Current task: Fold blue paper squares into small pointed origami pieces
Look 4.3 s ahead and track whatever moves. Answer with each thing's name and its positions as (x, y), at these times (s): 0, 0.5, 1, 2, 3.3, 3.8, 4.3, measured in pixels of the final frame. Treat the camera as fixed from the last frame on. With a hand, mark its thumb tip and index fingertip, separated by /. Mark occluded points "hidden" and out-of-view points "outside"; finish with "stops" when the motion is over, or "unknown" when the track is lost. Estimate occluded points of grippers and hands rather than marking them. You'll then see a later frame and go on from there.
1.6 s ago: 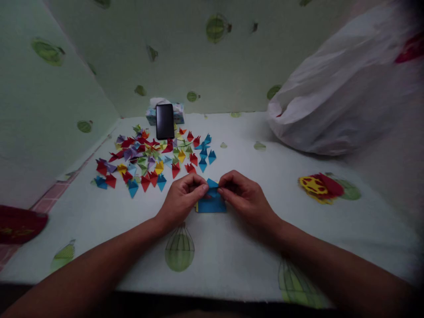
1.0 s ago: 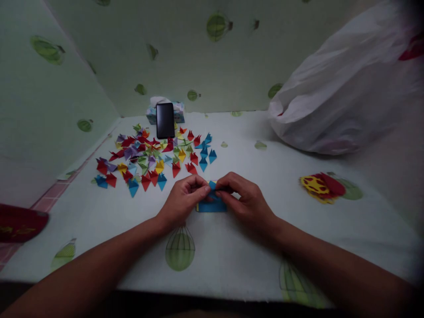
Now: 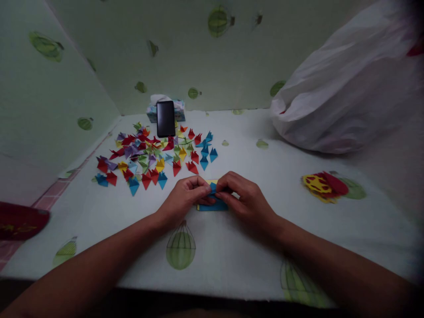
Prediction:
left hand: (216, 188)/(208, 191) (217, 189)/(210, 191) (217, 187)/(212, 191) (215, 191)/(213, 193) (211, 190)/(211, 191) (215, 191)/(209, 183) (214, 190)/(208, 180)

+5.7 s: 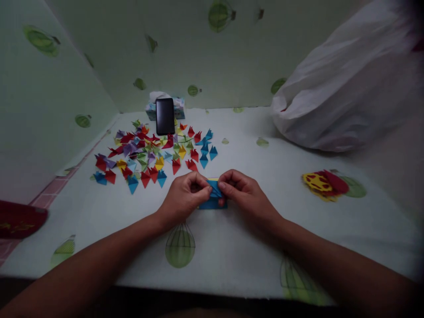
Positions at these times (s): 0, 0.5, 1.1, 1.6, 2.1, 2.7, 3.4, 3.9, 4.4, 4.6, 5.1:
left hand: (213, 190)/(207, 191) (209, 183)/(203, 186) (215, 189)/(202, 184) (215, 181)/(210, 183) (218, 188)/(210, 191) (218, 188)/(211, 185) (217, 189)/(209, 192) (216, 192)/(205, 192) (215, 187)/(203, 179) (218, 186)/(209, 188) (217, 191)/(210, 192)
right hand: (216, 183)/(221, 187) (211, 188)/(218, 188) (212, 192)/(218, 197) (213, 189)/(221, 193) (212, 190)/(220, 195) (214, 184)/(221, 193) (215, 185)/(222, 194) (214, 186)/(221, 195) (212, 192)/(222, 200) (213, 190)/(222, 198) (220, 188)/(220, 187)

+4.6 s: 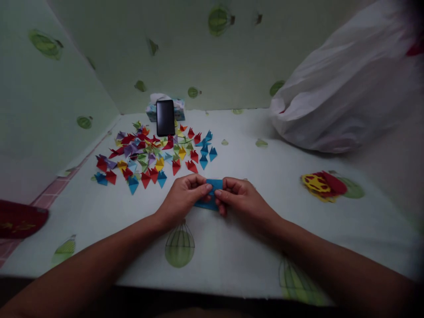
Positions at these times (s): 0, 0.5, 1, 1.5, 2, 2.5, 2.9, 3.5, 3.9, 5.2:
blue origami paper piece: (215, 186) (214, 192) (213, 197) (213, 198) (215, 197) (213, 194) stops
left hand: (217, 186)/(208, 188) (216, 191)/(209, 192) (215, 200)/(210, 196) (214, 202)/(211, 199) (221, 202)/(214, 197) (220, 201)/(214, 201) (218, 200)/(210, 200) (219, 202)/(208, 202) (219, 202)/(208, 202) (213, 187)/(210, 188)
right hand: (212, 191)/(221, 199) (219, 188)/(219, 187) (217, 194)/(217, 197) (218, 196)/(219, 199) (219, 193)/(219, 197) (216, 193)/(219, 193) (216, 193)/(217, 193) (218, 194)/(220, 198) stops

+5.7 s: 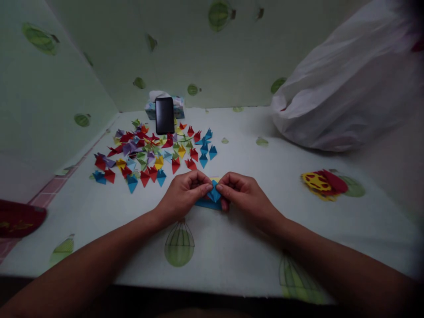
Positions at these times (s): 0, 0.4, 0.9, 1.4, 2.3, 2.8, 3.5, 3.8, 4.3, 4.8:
blue origami paper piece: (214, 192) (214, 193) (214, 197) (214, 189) (213, 185) (216, 187) (214, 184) (212, 182) (212, 182) (214, 185)
left hand: (215, 186)/(211, 188) (215, 187)/(209, 184) (219, 195)/(212, 197) (216, 186)/(208, 191) (214, 182)/(208, 188) (215, 186)/(209, 194) (219, 187)/(210, 192) (214, 183)/(205, 188) (213, 182)/(203, 189) (218, 185)/(209, 189)
right hand: (213, 185)/(221, 194) (214, 187)/(222, 194) (213, 192)/(221, 198) (206, 199)/(211, 198) (212, 190)/(218, 196) (210, 193)/(216, 197) (214, 188)/(220, 198) (217, 185)/(219, 192) stops

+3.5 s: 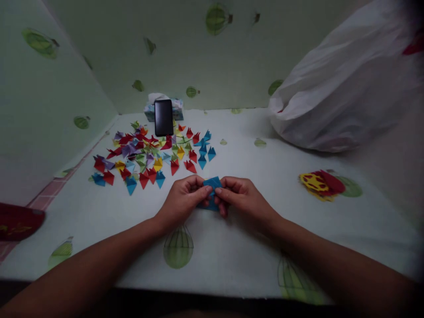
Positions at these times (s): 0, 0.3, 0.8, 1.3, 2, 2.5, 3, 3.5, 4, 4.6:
left hand: (217, 188)/(208, 193) (212, 184)/(203, 190) (211, 184)/(202, 191) (216, 186)/(208, 191) (213, 187)/(206, 179) (213, 185)/(206, 185) (212, 186)/(204, 187) (212, 185)/(205, 179) (216, 186)/(207, 188) (210, 182)/(203, 187)

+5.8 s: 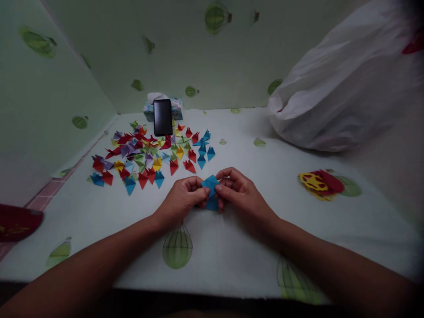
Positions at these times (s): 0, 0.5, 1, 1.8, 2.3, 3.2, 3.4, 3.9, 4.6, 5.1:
left hand: (214, 191)/(207, 194) (213, 195)/(209, 195) (214, 199)/(210, 196) (217, 193)/(211, 199) (215, 202)/(210, 202) (216, 186)/(209, 190) (213, 184)/(207, 181) (210, 180)/(206, 185) (211, 182)/(202, 188) (212, 184)/(202, 189)
right hand: (214, 186)/(217, 182) (214, 189)/(216, 188) (214, 190)/(218, 192) (218, 187)/(220, 190) (208, 190)/(216, 194) (214, 182)/(221, 189) (214, 183)/(220, 190) (212, 186)/(219, 192) stops

